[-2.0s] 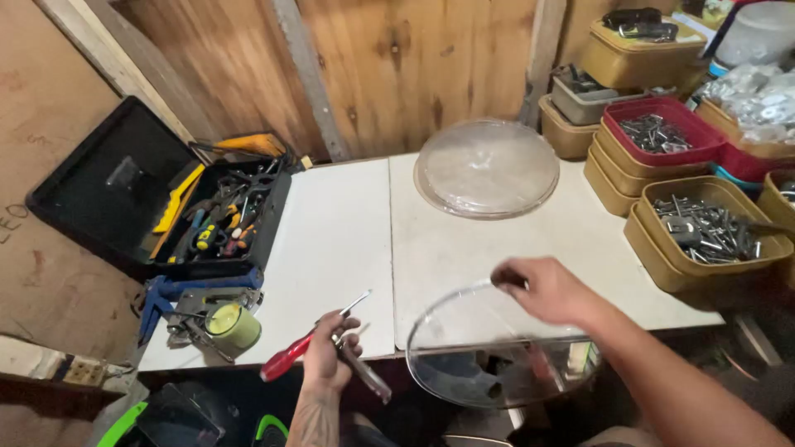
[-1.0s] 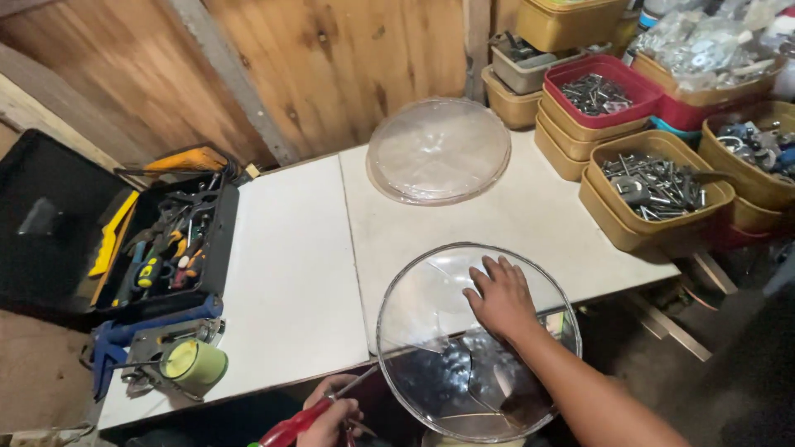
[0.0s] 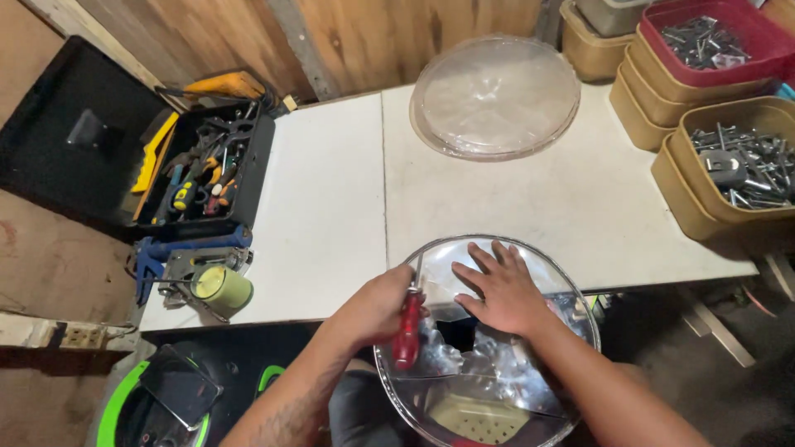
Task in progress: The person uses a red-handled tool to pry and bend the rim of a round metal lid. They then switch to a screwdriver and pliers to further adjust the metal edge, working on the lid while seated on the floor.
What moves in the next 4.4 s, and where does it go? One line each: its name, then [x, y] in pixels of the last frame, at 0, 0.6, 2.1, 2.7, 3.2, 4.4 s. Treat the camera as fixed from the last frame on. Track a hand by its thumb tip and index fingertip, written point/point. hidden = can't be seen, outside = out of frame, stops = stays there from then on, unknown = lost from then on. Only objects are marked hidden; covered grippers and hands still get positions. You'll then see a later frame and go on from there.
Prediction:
red-handled screwdriver: [410, 317] [415, 290] [421, 271] [427, 281] [427, 271] [437, 270]
silver locking pliers: [359, 323] [374, 258] [382, 262] [385, 252] stops
left hand: [423, 308]/[415, 288] [424, 265]/[422, 263] [428, 255]/[429, 254] [437, 256]/[433, 261] [435, 250]/[433, 256] [443, 249]/[439, 255]

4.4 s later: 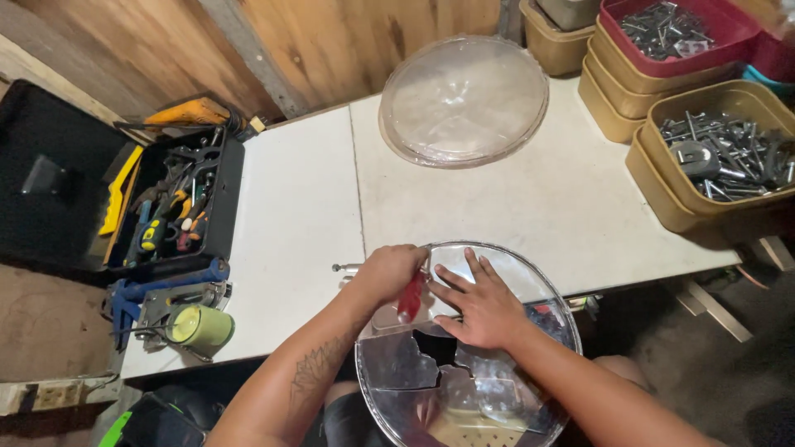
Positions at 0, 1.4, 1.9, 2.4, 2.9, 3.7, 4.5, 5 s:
red-handled screwdriver: [414, 288] [416, 292] [421, 297] [424, 295] [431, 301] [430, 291] [436, 294] [437, 291]
silver locking pliers: [363, 272] [365, 265] [367, 266] [369, 264] [375, 261] [374, 262] [377, 264] [380, 258]
left hand: [418, 266]/[415, 271] [424, 272]/[425, 271] [429, 280]/[426, 273] [430, 275]/[432, 269] [433, 277]/[435, 272] [435, 266]/[437, 264] [440, 272]/[443, 266] [438, 273]/[445, 266]

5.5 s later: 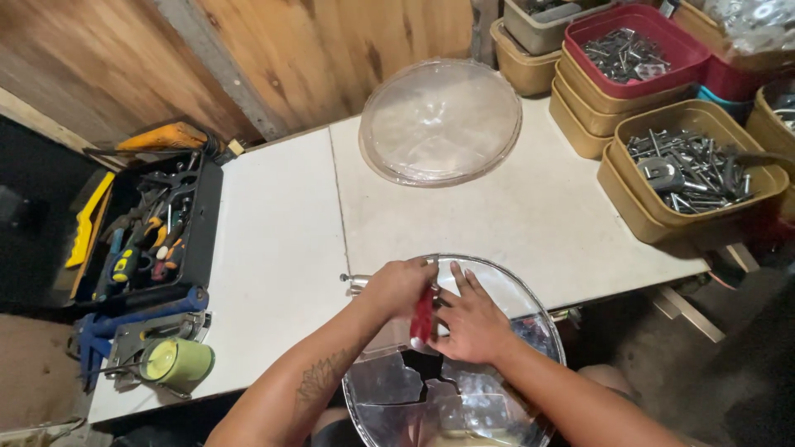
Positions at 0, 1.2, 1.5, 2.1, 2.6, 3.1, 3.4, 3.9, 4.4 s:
red-handled screwdriver: [424, 308] [411, 321] [410, 321] [409, 319] [404, 318] [399, 307] [412, 319] [413, 307] [418, 311]
silver locking pliers: [365, 284] [356, 289] [357, 288] [356, 285] [355, 288] [354, 270] [357, 290] stops
left hand: [427, 293]/[430, 283] [421, 295]/[417, 295] [420, 297]/[415, 294] [417, 295]/[416, 289] [416, 292]/[410, 294] [413, 291]/[406, 286] [415, 290]/[413, 287] [417, 282]/[420, 272] [417, 280]/[419, 282]
right hand: [426, 340]/[429, 309] [429, 333]/[425, 289] [430, 333]/[425, 288] [428, 332]/[424, 288] [428, 333]/[425, 288] [426, 332]/[422, 290] [427, 333]/[422, 291] [427, 333]/[426, 296] [430, 332]/[429, 298]

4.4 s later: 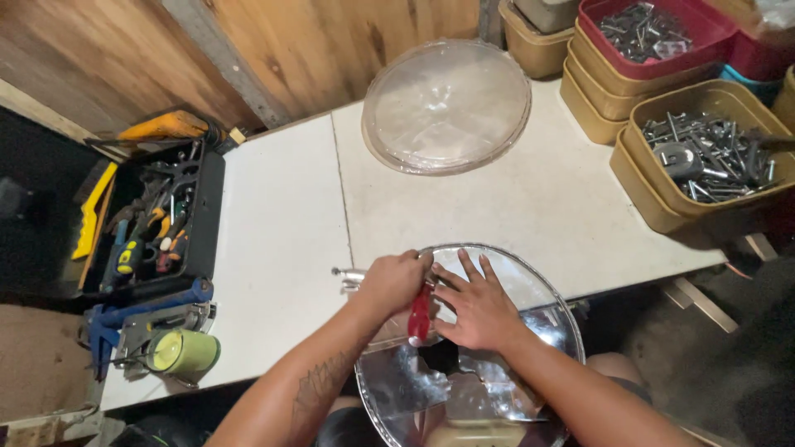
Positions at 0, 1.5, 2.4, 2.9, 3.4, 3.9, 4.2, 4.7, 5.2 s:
silver locking pliers: [360, 278] [364, 278] [361, 278] [362, 274] [363, 280] [369, 270] [364, 271] stops

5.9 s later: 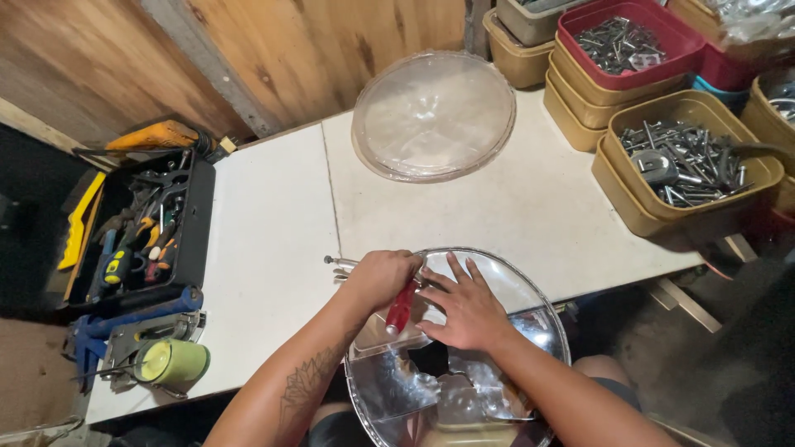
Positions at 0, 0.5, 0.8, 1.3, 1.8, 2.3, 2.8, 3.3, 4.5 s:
cracked clear round lid with metal rim: [457, 355] [457, 357] [457, 357] [456, 356] [457, 355] [457, 355] [458, 355] [460, 360] [465, 374]
red-handled screwdriver: [405, 297] [410, 293] [411, 294] [413, 296] [416, 299] [417, 288] [421, 300] [417, 305] [402, 309]
silver locking pliers: [353, 267] [354, 278] [354, 273] [356, 274] [360, 267] [360, 273] [361, 268] [357, 287] [349, 282]
left hand: [415, 272]/[407, 279] [416, 277]/[411, 278] [417, 277]/[413, 276] [423, 284]/[416, 278] [422, 283]/[422, 279] [421, 276]/[420, 272] [420, 289]/[421, 281] [416, 278]/[417, 283] [410, 284]/[408, 289]

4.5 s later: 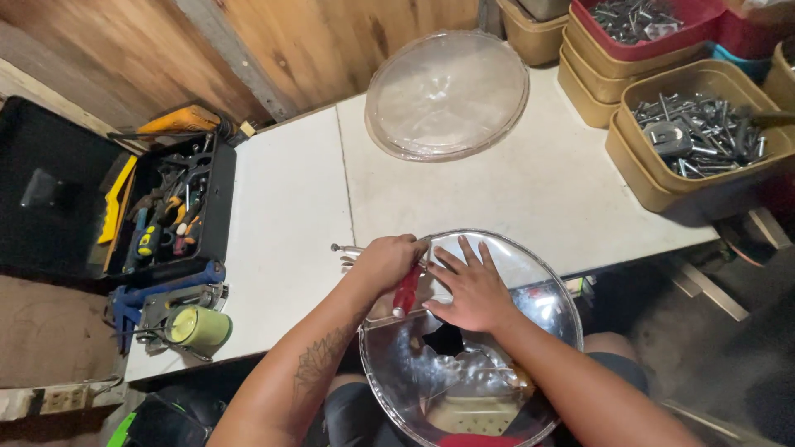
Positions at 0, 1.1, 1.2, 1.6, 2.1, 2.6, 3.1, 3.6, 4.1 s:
red-handled screwdriver: [410, 281] [420, 284] [416, 275] [419, 275] stops

